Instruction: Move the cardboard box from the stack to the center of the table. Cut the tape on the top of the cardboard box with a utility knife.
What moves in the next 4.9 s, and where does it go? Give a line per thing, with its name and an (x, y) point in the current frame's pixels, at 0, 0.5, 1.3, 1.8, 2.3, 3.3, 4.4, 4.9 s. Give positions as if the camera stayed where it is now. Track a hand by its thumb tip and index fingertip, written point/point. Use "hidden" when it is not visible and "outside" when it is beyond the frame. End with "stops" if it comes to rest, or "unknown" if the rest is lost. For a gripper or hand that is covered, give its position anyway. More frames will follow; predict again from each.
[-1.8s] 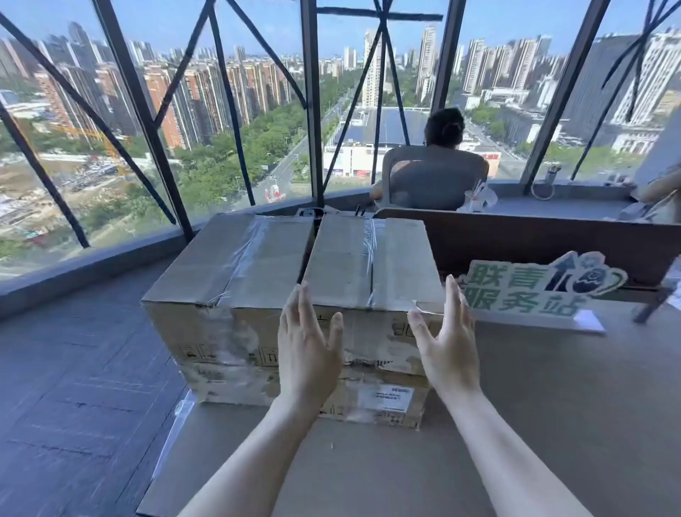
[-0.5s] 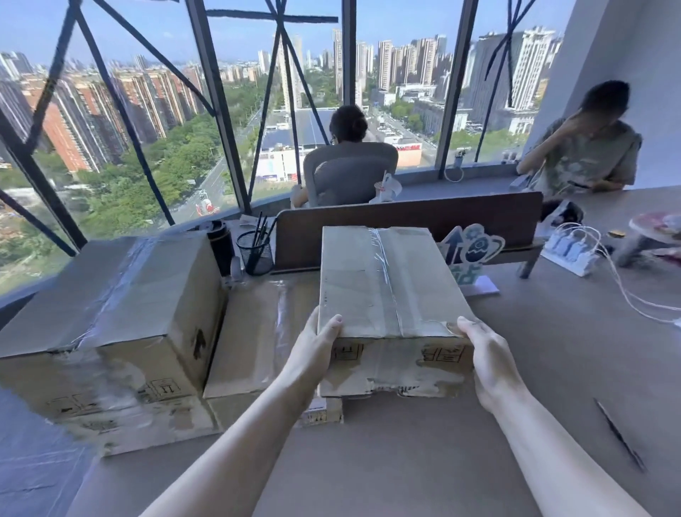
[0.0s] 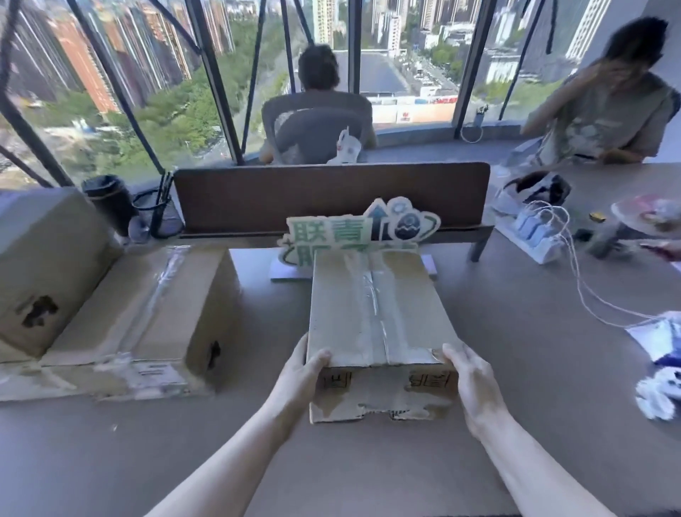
brown cardboard box: (378, 330) (379, 353) (378, 354) (379, 356) (375, 351) (373, 353) (375, 361) (378, 364)
utility knife: hidden hidden (422, 275) (373, 263) (366, 260) (390, 238) (369, 331) (377, 383)
left hand: (326, 357)/(333, 336) (329, 380)/(317, 358) (345, 282)/(340, 264) (343, 278)/(340, 277) (341, 280)/(341, 275) (340, 279)/(339, 272) (343, 311)/(338, 291) (349, 362)/(343, 332)
right hand: (445, 348)/(430, 346) (474, 396)/(471, 394) (429, 281)/(419, 282) (375, 263)/(368, 271) (369, 260)/(364, 272) (393, 248)/(389, 253) (392, 346)/(381, 351) (402, 395)/(390, 397)

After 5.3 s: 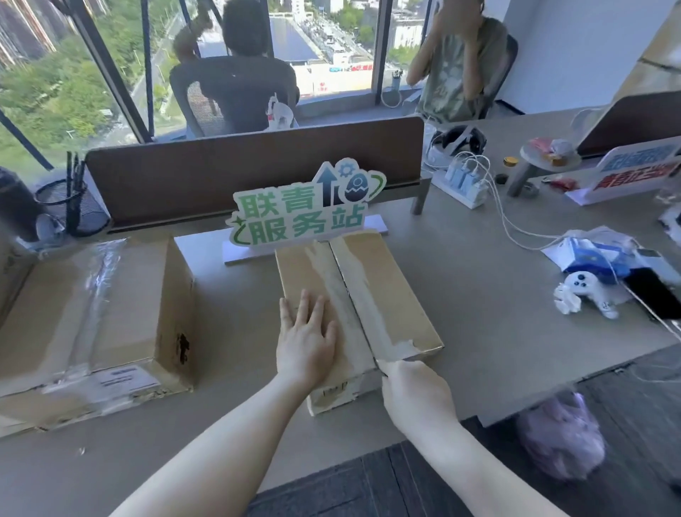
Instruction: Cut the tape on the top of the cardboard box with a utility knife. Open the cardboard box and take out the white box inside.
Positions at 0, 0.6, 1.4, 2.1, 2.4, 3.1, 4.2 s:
utility knife: (381, 370) (398, 375) (374, 383) (462, 376) (470, 339) (481, 361) (481, 361)
left hand: (332, 320)/(319, 295) (333, 336)/(319, 306) (330, 334)/(320, 306) (331, 326)/(324, 303) (330, 287)/(319, 273) (312, 250)/(310, 242) (255, 273)/(246, 247)
right hand: (395, 375)/(380, 375) (400, 385)/(397, 367) (370, 393)/(377, 374) (461, 388)/(456, 395) (472, 341)/(472, 348) (352, 234)/(347, 224) (411, 244)/(411, 226)

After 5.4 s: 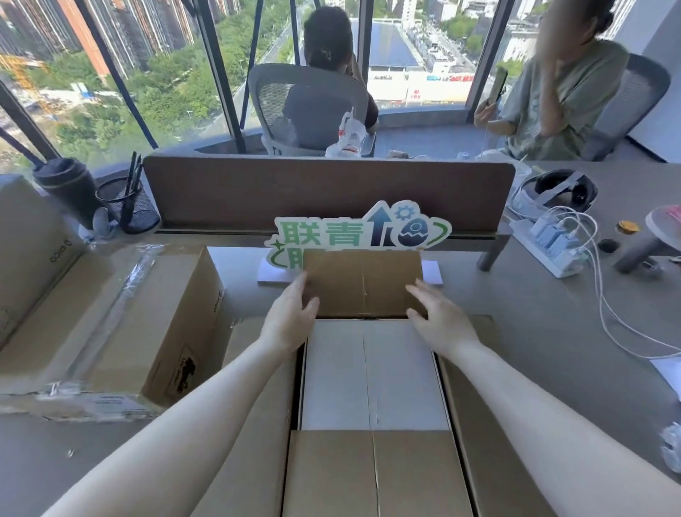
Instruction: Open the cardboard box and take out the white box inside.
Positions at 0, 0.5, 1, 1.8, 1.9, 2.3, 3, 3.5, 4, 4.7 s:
brown cardboard box: (369, 400) (368, 414) (371, 429) (377, 440) (379, 449) (372, 450) (372, 450) (362, 440) (348, 455) (333, 434)
white box: (371, 384) (371, 384) (371, 384) (371, 384) (371, 384) (367, 393) (373, 400) (365, 378) (350, 397) (414, 334)
left hand: (313, 298)/(308, 275) (319, 319)/(320, 304) (335, 415)/(318, 430) outside/(289, 489) outside/(297, 485) (337, 444)/(310, 422) (325, 423)/(319, 432) (303, 402)/(295, 410) (289, 414)/(278, 423) (339, 328)/(322, 318)
right hand: (411, 309)/(409, 282) (412, 328)/(409, 311) (428, 424)/(441, 441) outside/(437, 499) outside/(434, 489) (416, 447)/(435, 407) (419, 429)/(418, 439) (431, 423)/(430, 426) (417, 431)/(421, 449) (522, 342)/(529, 361)

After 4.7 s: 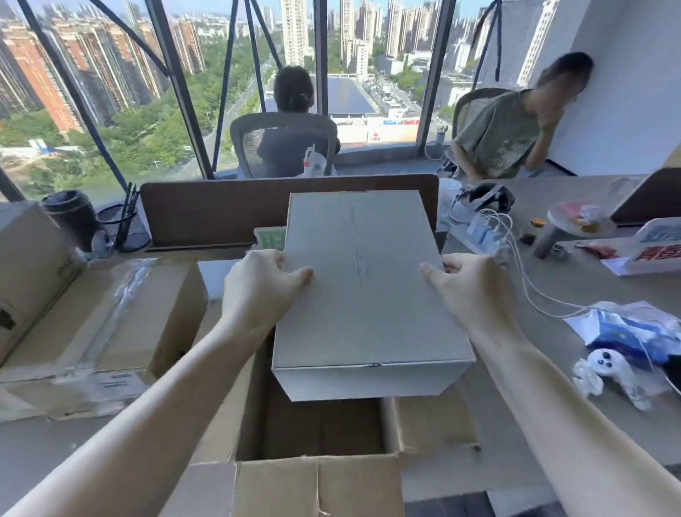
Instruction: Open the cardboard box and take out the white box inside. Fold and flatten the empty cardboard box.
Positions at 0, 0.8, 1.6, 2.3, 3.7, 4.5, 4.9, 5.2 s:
brown cardboard box: (319, 421) (319, 421) (319, 421) (323, 400) (338, 377) (345, 386) (347, 379) (340, 370)
white box: (367, 290) (495, 290) (500, 293) stops
left hand: (307, 265)/(296, 264) (479, 268)/(474, 272) (446, 300)/(446, 294) (231, 468)/(271, 446) (269, 441)/(258, 411) (261, 446)/(267, 419) (263, 401)/(272, 381) (267, 325)/(272, 342)
right hand: (423, 262)/(432, 278) (553, 263)/(566, 277) (484, 321)/(473, 308) (416, 485)/(392, 451) (429, 430)/(424, 399) (438, 415)/(422, 394) (426, 399)/(414, 366) (407, 329)/(402, 320)

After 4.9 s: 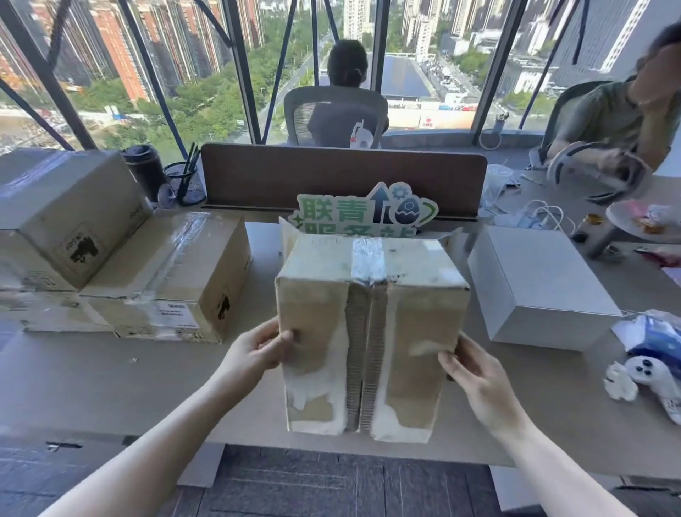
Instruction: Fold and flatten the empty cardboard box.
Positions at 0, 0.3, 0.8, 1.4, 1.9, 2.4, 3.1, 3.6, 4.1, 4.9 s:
brown cardboard box: (368, 336) (362, 327) (353, 332) (356, 326) (360, 329) (354, 321) (356, 314) (353, 317) (343, 322) (350, 332)
utility knife: (485, 393) (485, 393) (482, 385) (477, 376) (417, 257) (357, 250) (360, 257) (363, 252) hidden hidden
left hand: (293, 331)/(301, 321) (302, 274)/(305, 290) (310, 310)/(292, 289) (325, 299)/(310, 274) (328, 280)/(313, 263) (330, 261)/(328, 256) (334, 259)/(330, 256) (328, 260)/(327, 250) (329, 294)/(326, 272) (322, 346)/(319, 315)
right hand: (441, 357)/(434, 328) (431, 295)/(428, 288) (403, 315)/(410, 298) (476, 383)/(484, 387) (424, 263)/(412, 262) (361, 248)/(353, 252) (365, 250)/(359, 257) (373, 261)/(370, 266) (367, 283)/(358, 285) (367, 339)/(357, 339)

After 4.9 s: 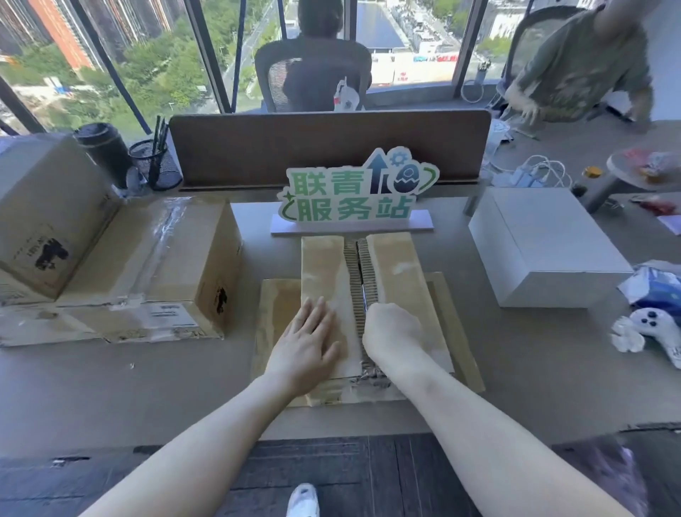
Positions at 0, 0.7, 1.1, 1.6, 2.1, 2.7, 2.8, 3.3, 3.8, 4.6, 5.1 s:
brown cardboard box: (367, 320) (355, 323) (351, 324) (349, 322) (349, 322) (364, 321) stops
utility knife: hidden (392, 391) (388, 396) (373, 389) (365, 394) (501, 362) (503, 357) (507, 317) hidden hidden hidden
left hand: (337, 337)/(329, 303) (333, 336)/(333, 303) (330, 337)/(337, 309) (329, 335)/(337, 308) (329, 335)/(336, 308) (347, 284)/(344, 268) (348, 274)/(341, 257) (349, 260)/(336, 248) (336, 235)/(334, 241) (339, 231)/(343, 236) (340, 233)/(342, 238)
right hand: (386, 325)/(374, 326) (405, 405)/(388, 393) (391, 407)/(391, 386) (373, 402)/(379, 381) (361, 406)/(369, 386) (506, 371)/(503, 372) (511, 366)/(507, 367) (501, 315)/(499, 320) (372, 236)/(370, 239) (368, 234)/(376, 244) (374, 249)/(376, 242)

